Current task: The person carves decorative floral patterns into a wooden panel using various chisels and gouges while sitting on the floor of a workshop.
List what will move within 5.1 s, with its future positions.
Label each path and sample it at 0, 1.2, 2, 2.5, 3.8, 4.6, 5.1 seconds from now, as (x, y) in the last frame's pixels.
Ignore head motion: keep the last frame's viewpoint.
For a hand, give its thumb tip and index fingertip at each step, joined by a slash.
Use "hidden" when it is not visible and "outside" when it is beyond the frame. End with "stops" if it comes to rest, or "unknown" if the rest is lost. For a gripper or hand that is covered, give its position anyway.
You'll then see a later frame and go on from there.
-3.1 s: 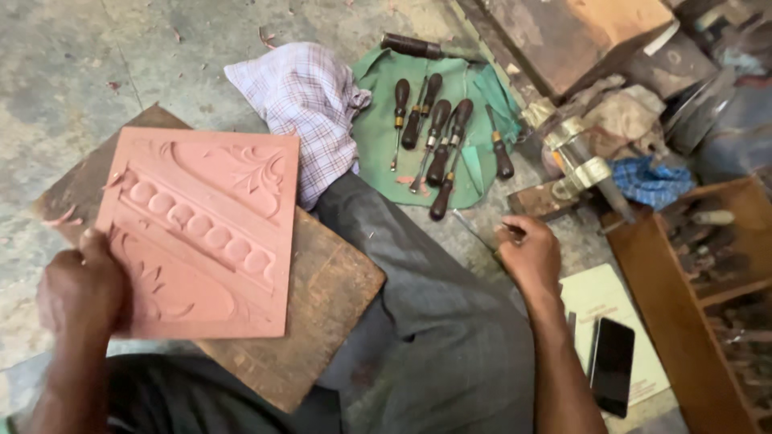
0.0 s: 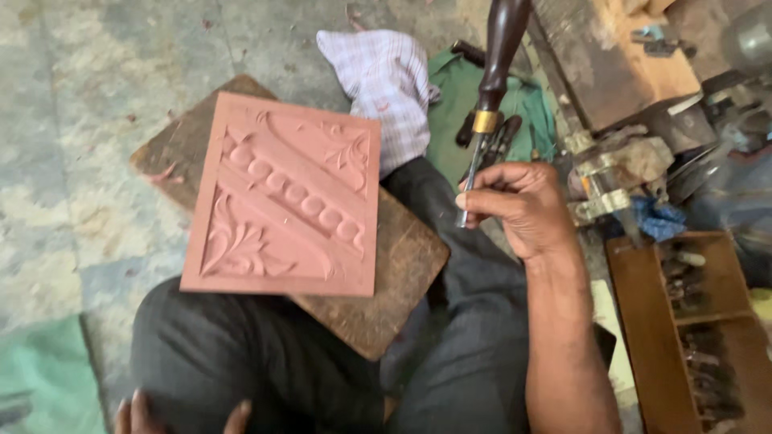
pink carved wooden panel: (289, 197) (289, 197) (343, 202) stops
dark-handled gouge with brass ferrule: (486, 118) (416, 410) (401, 354) (401, 349) (397, 350) (395, 339) (398, 350)
left hand: (191, 381)/(94, 385) (372, 418)/(367, 415) (385, 302)/(348, 281) (382, 301)/(346, 278) (379, 302)/(350, 282) (374, 295)/(352, 284) (380, 302)/(354, 281)
right hand: (466, 197)/(469, 190) outside/(388, 427) (408, 348)/(392, 321) (408, 345)/(387, 323) (407, 348)/(387, 327) (398, 338)/(379, 315) (401, 350)/(383, 326)

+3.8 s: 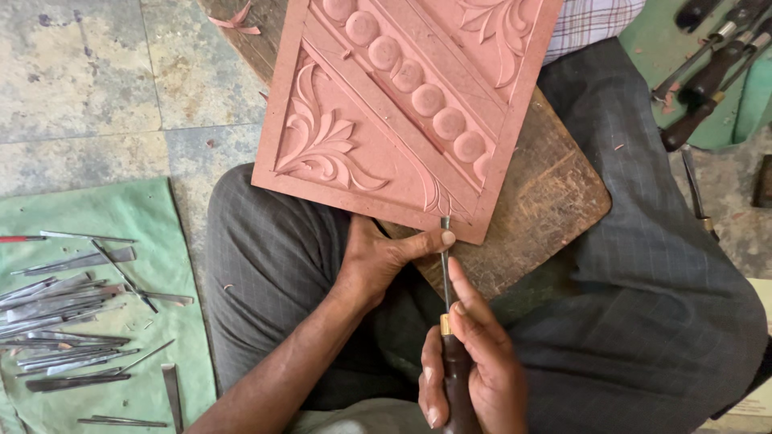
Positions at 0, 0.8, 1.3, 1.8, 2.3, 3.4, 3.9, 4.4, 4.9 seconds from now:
dark-handled gouge with brass ferrule: (450, 324) (448, 311) (449, 325) (451, 321) (449, 305) (457, 316) (457, 310) (464, 315) (462, 303)
left hand: (445, 239)/(416, 191) (441, 226)/(418, 194) (448, 239)/(421, 193) (440, 236)/(413, 197) (437, 226)/(417, 196) (438, 229)/(408, 190) (434, 224)/(406, 187) (438, 229)/(410, 191) (433, 224)/(405, 187)
right hand: (466, 313)/(450, 264) (459, 296)/(444, 248) (458, 312)/(445, 262) (459, 309)/(446, 253) (457, 291)/(441, 244) (461, 301)/(443, 247) (461, 292)/(441, 242) (465, 297)/(443, 251) (461, 287)/(438, 239)

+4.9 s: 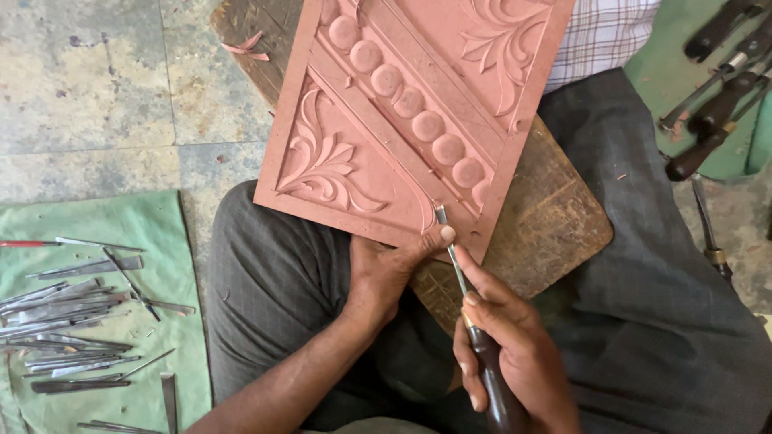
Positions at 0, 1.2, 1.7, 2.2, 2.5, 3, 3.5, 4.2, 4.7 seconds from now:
dark-handled gouge with brass ferrule: (472, 316) (511, 319) (451, 339) (458, 332) (463, 329) (467, 331) (465, 320) (482, 342) (457, 348)
left hand: (445, 236)/(417, 198) (450, 255)/(411, 198) (457, 255)/(432, 212) (455, 249)/(434, 210) (455, 245)/(435, 211) (452, 245)/(432, 209) (447, 237)/(425, 203) (456, 265)/(408, 201) (455, 262)/(407, 200)
right hand: (471, 300)/(449, 251) (520, 303)/(502, 248) (456, 324)/(453, 266) (464, 315)/(456, 261) (472, 313)/(458, 258) (474, 311)/(455, 258) (471, 301)/(452, 252) (489, 328)/(481, 270) (466, 333)/(456, 276)

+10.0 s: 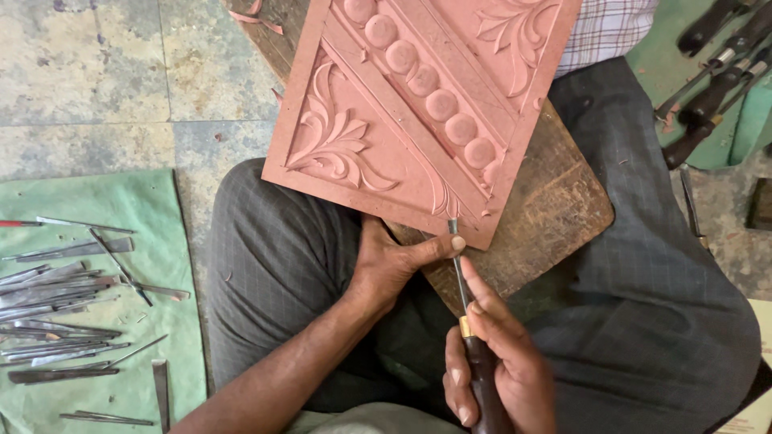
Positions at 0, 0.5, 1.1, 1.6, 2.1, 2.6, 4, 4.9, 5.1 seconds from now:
dark-handled gouge with brass ferrule: (468, 327) (450, 320) (468, 325) (444, 315) (466, 322) (448, 318) (454, 314) (462, 309) (459, 301)
left hand: (454, 243)/(409, 189) (448, 235)/(403, 188) (452, 240)/(406, 187) (447, 231)/(410, 193) (450, 237)/(406, 189) (448, 233)/(411, 194) (447, 227)/(421, 192) (444, 223)/(421, 191) (442, 217)/(415, 187)
right hand: (480, 314)/(459, 262) (461, 305)/(451, 252) (478, 309)/(457, 259) (459, 297)/(448, 248) (475, 306)/(456, 259) (461, 300)/(450, 253) (461, 301)/(450, 247) (467, 294)/(452, 240) (463, 285)/(449, 235)

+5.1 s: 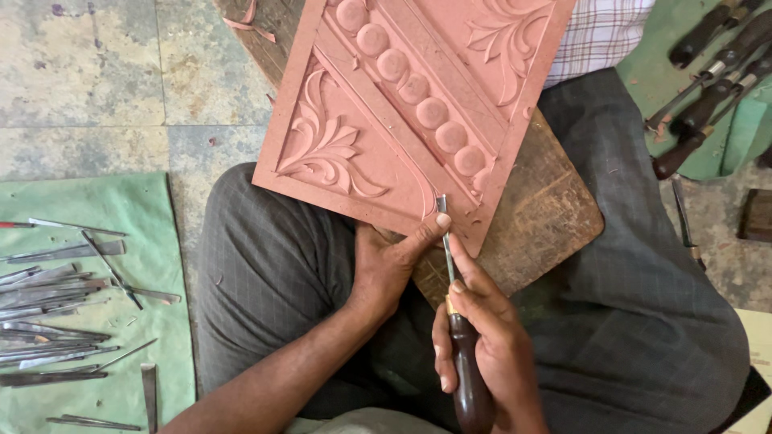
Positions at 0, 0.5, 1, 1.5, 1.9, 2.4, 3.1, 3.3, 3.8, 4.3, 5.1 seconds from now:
dark-handled gouge with brass ferrule: (456, 305) (456, 330) (466, 329) (454, 317) (460, 324) (452, 318) (451, 321) (447, 314) (453, 323) (447, 307) (449, 317)
left hand: (441, 221)/(415, 190) (450, 249)/(404, 191) (448, 244)/(401, 188) (446, 235)/(408, 194) (447, 240)/(404, 192) (445, 236)/(410, 192) (446, 236)/(401, 192) (442, 231)/(401, 191) (444, 238)/(404, 192) (437, 226)/(402, 189) (441, 236)/(402, 192)
right hand: (461, 289)/(448, 238) (463, 315)/(453, 264) (475, 315)/(454, 264) (461, 302)/(450, 251) (468, 309)/(454, 255) (459, 304)/(450, 252) (460, 305)/(451, 255) (457, 299)/(451, 247) (463, 309)/(451, 258) (455, 294)/(447, 239) (460, 305)/(449, 254)

